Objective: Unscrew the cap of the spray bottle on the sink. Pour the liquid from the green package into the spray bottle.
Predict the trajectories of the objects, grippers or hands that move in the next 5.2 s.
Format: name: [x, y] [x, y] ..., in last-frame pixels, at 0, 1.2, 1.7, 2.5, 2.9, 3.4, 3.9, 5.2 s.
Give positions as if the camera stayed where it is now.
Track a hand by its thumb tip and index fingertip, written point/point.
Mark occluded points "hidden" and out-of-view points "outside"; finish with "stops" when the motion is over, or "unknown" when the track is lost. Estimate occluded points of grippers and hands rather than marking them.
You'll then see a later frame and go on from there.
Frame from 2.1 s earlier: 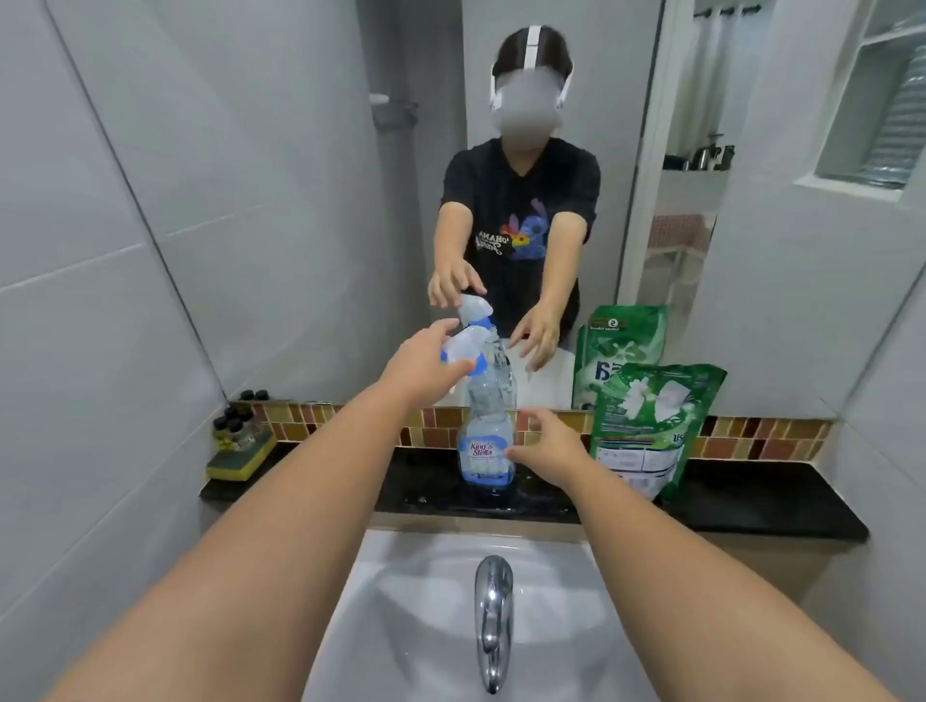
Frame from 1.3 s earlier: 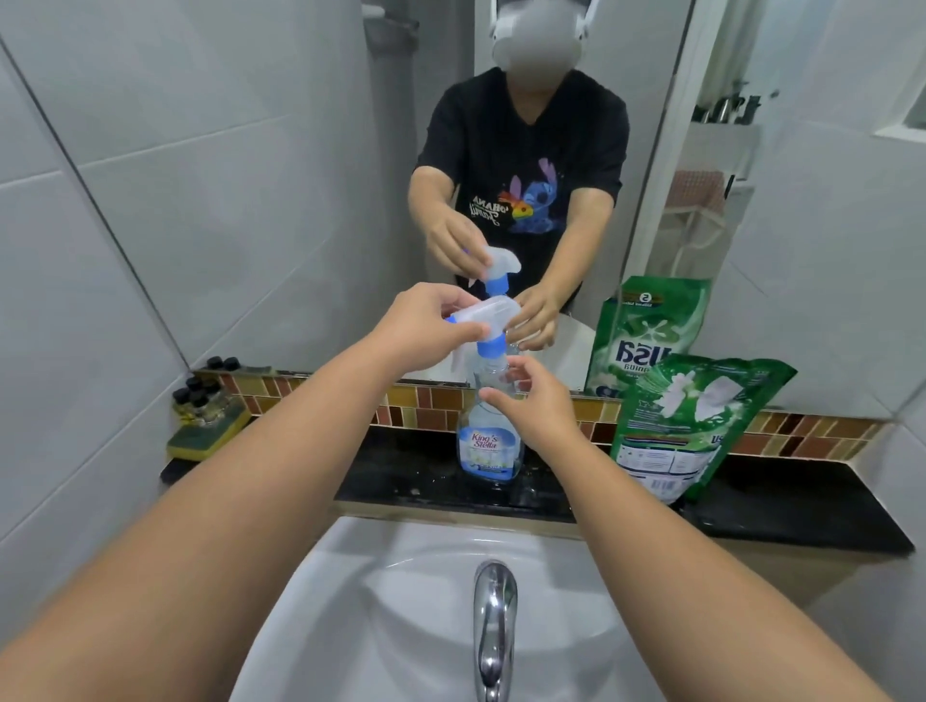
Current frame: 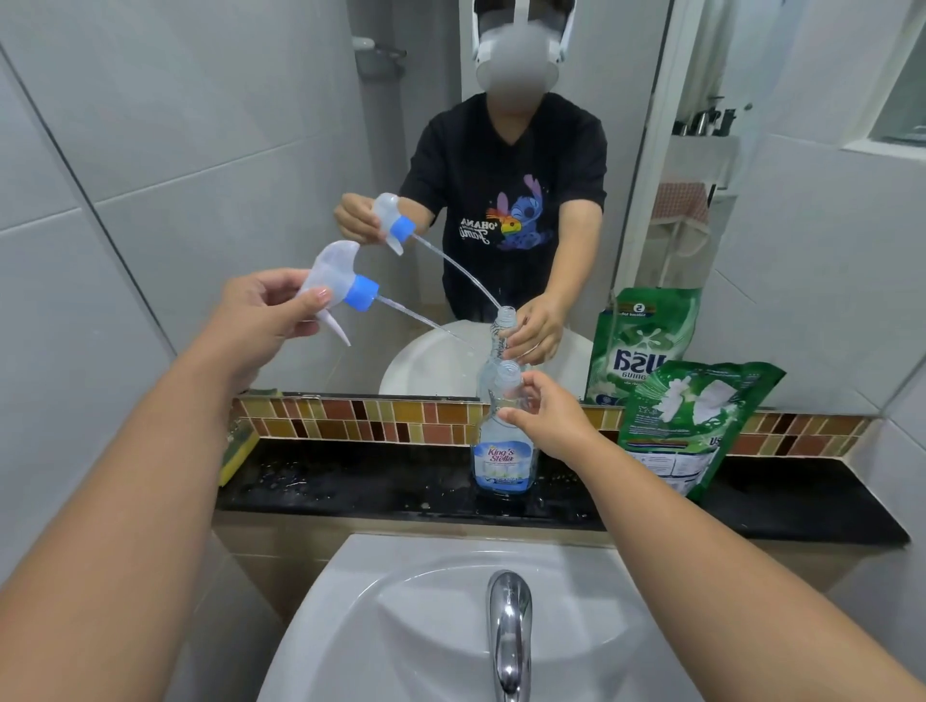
white and blue spray nozzle with tube: [344, 282] [382, 525] [455, 578] hidden hidden hidden hidden [459, 585]
green refill pouch: [689, 427] [689, 427] [689, 427] [684, 433] [664, 436] [689, 401] [645, 381] [630, 309]
left hand: [328, 292]/[334, 283] [372, 534]/[382, 532] [444, 586]/[444, 589] [514, 525]/[527, 513] [603, 453]/[613, 440] [609, 403]/[625, 418] [588, 390]/[595, 400] [511, 307]/[511, 311]
right hand: [497, 411]/[510, 385] [608, 470]/[604, 432] [710, 473]/[742, 456] [719, 463]/[707, 472] [707, 471]/[695, 471] [746, 457]/[758, 452] [681, 438]/[669, 421] [741, 299]/[736, 320]

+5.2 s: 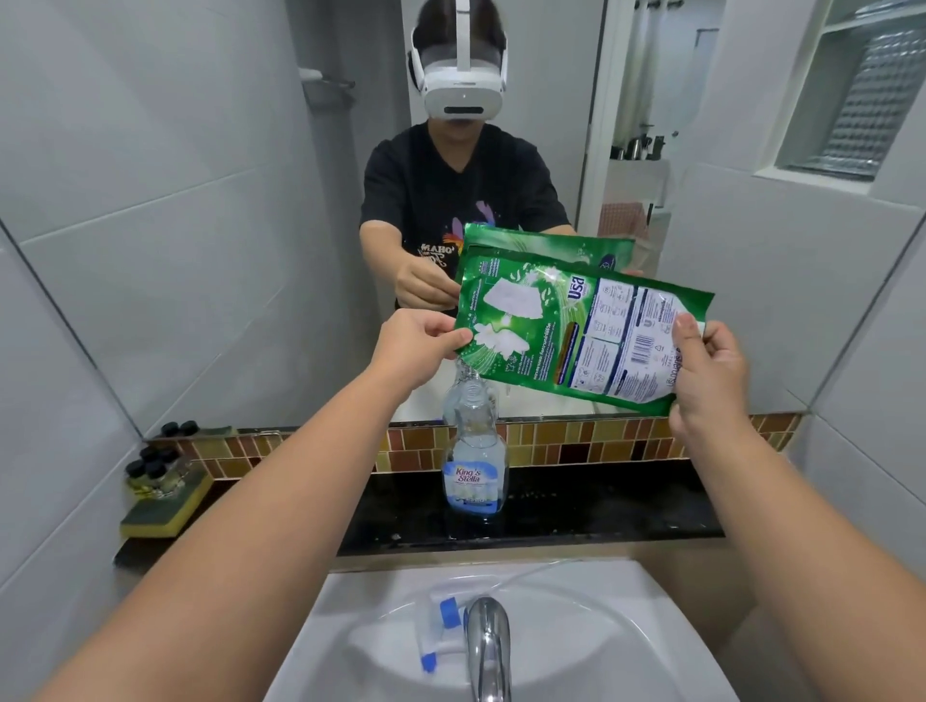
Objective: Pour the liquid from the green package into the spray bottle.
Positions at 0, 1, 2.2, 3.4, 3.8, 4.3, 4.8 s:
green refill pouch: [582, 330] [568, 329] [560, 325] [560, 319] stops
left hand: [470, 332]/[470, 336] [462, 344]/[462, 346] [457, 346]/[455, 352] [457, 343]/[456, 352] stops
right hand: [680, 315]/[676, 335] [673, 295]/[677, 320] [667, 276]/[665, 303] [670, 267]/[665, 294] [671, 265]/[670, 293] [669, 263]/[667, 289] [671, 256]/[671, 283]

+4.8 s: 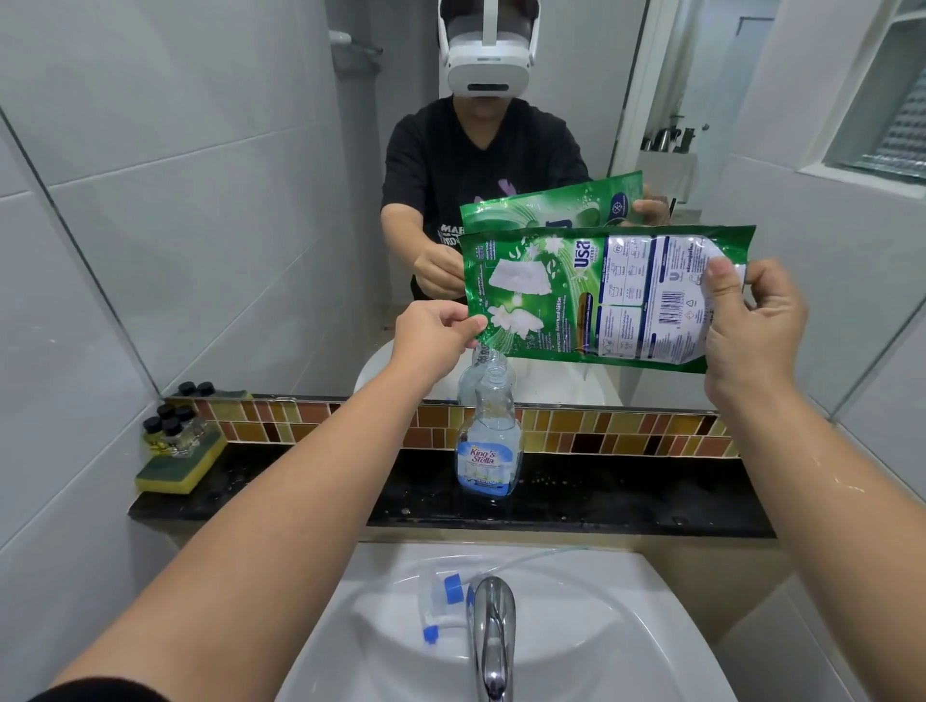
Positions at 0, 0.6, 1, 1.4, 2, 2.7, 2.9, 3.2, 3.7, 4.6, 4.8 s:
green refill pouch: [600, 297] [603, 294] [603, 294] [604, 294] [603, 298] [599, 298] [599, 299] [605, 311] [610, 338] stops
left hand: [483, 317]/[481, 326] [484, 316]/[482, 324] [483, 314]/[482, 322] [484, 317]/[482, 326] [483, 318]/[483, 326] [479, 319]/[479, 330] [479, 318]/[477, 332] [484, 321]/[484, 326] [492, 317]/[490, 321] [497, 308]/[494, 313] [495, 304]/[492, 310]
right hand: [726, 246]/[722, 273] [731, 244]/[727, 270] [732, 244]/[727, 270] [726, 249]/[726, 274] [726, 252]/[721, 281] [721, 253]/[716, 277] [722, 253]/[718, 276] [730, 272]/[721, 297] [719, 344]/[721, 375] [716, 360]/[705, 383] [712, 362]/[706, 384]

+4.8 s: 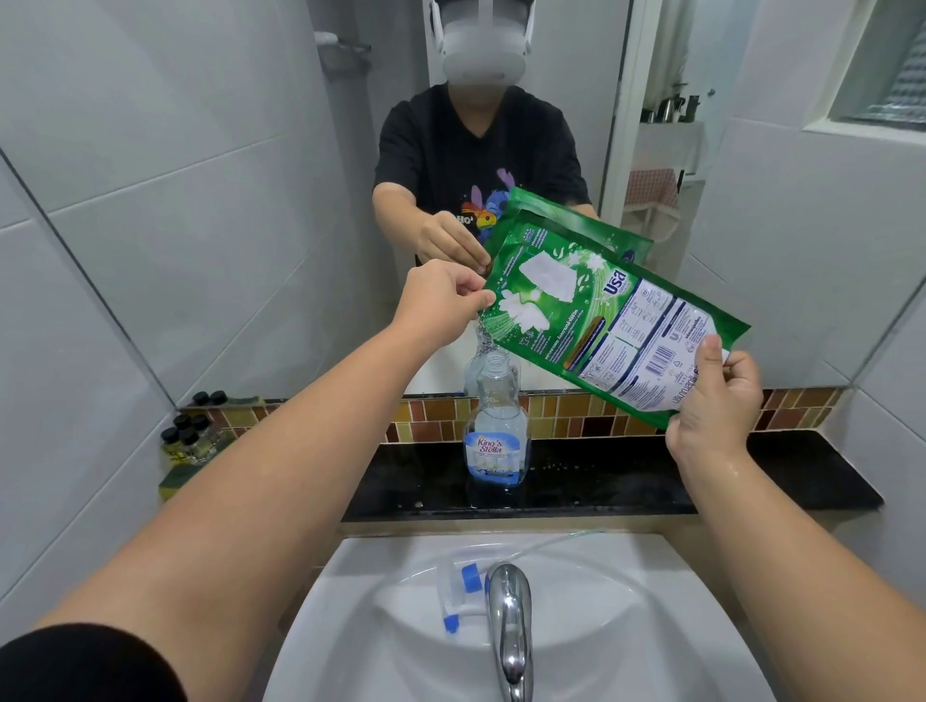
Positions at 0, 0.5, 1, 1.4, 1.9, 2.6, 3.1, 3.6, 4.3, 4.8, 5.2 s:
green refill pouch: [608, 320] [607, 320] [608, 321] [597, 292] [590, 290] [582, 285] stops
left hand: [489, 293]/[487, 300] [490, 295]/[488, 300] [493, 294]/[489, 299] [477, 302]/[474, 313] [472, 310]/[469, 318] [469, 317]/[467, 329] stops
right hand: [713, 335]/[707, 358] [711, 340]/[705, 366] [713, 336]/[707, 358] [712, 264]/[717, 293] [702, 243]/[709, 275] [692, 229]/[693, 259] [691, 227]/[696, 257] [689, 218]/[695, 251] [692, 216]/[698, 249] stops

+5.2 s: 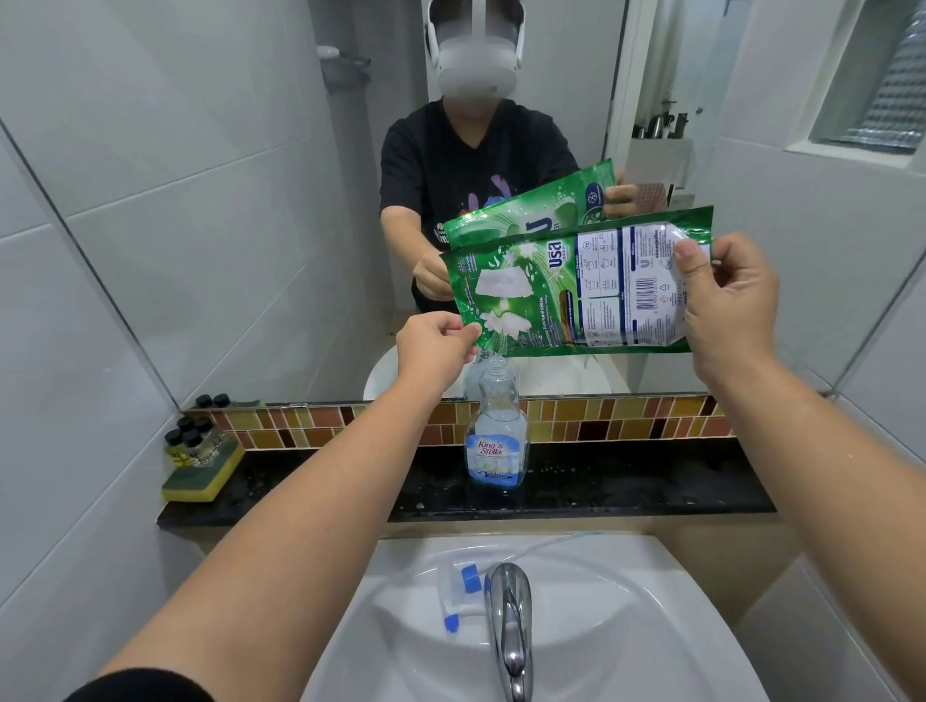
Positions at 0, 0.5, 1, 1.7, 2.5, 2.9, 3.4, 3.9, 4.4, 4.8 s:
green refill pouch: [579, 287] [581, 288] [582, 289] [581, 290] [582, 289] [581, 292] [588, 292] [589, 292] [599, 314] [605, 330]
left hand: [474, 328]/[473, 336] [477, 328]/[475, 339] [478, 330]/[474, 347] [478, 331]/[472, 346] [477, 332]/[472, 348] [477, 330]/[473, 345] [482, 331]/[481, 341] [480, 329]/[479, 339] [482, 323]/[478, 336] [493, 307]/[477, 319]
right hand: [691, 233]/[694, 264] [692, 234]/[695, 261] [692, 238]/[695, 265] [693, 236]/[693, 262] [696, 236]/[700, 264] [691, 241]/[693, 269] [696, 244]/[701, 273] [695, 246]/[702, 277] [708, 282]/[714, 314] [709, 344]/[710, 369]

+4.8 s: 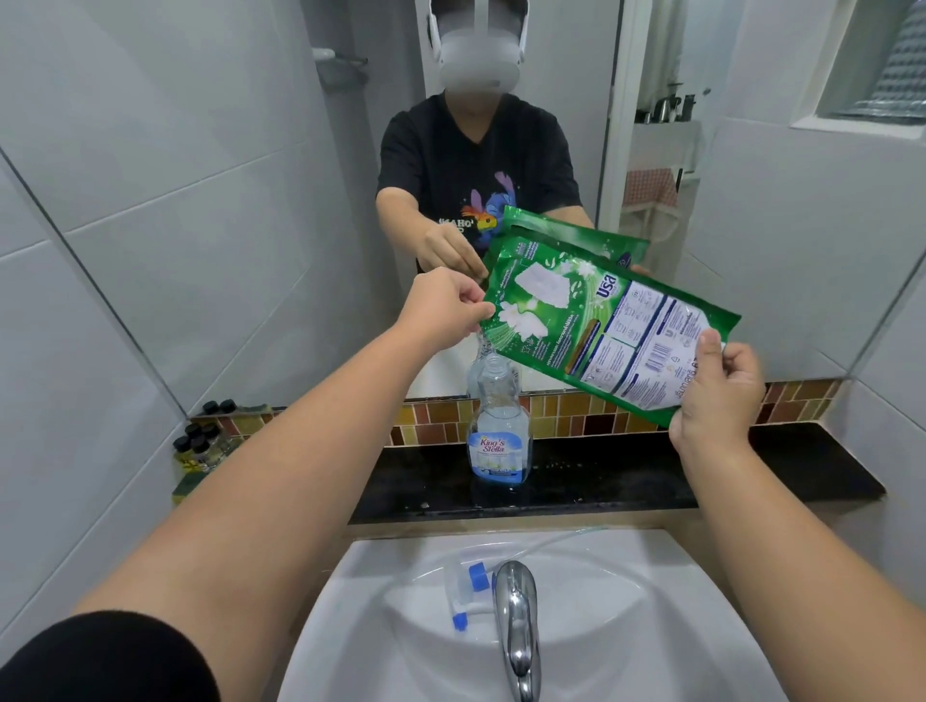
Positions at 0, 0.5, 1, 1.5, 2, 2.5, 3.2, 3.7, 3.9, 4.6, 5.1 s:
green refill pouch: [602, 323] [606, 327] [605, 323] [600, 316] [605, 297] [601, 312] [584, 302] [581, 294] [578, 288] [567, 278] [571, 275]
left hand: [487, 304]/[472, 317] [497, 296]/[491, 305] [495, 286]/[487, 295] [481, 297]/[471, 309] [481, 274]/[475, 286] [483, 301]/[478, 315] [470, 329]/[468, 332] stops
right hand: [711, 333]/[711, 359] [707, 354]/[703, 376] [705, 350]/[698, 372] [708, 328]/[703, 355] [718, 314]/[709, 340] [717, 313]/[713, 343] [698, 257]/[706, 285] [696, 241]/[708, 263] [691, 234]/[705, 252] [678, 215]/[691, 237] [686, 210]/[702, 229]

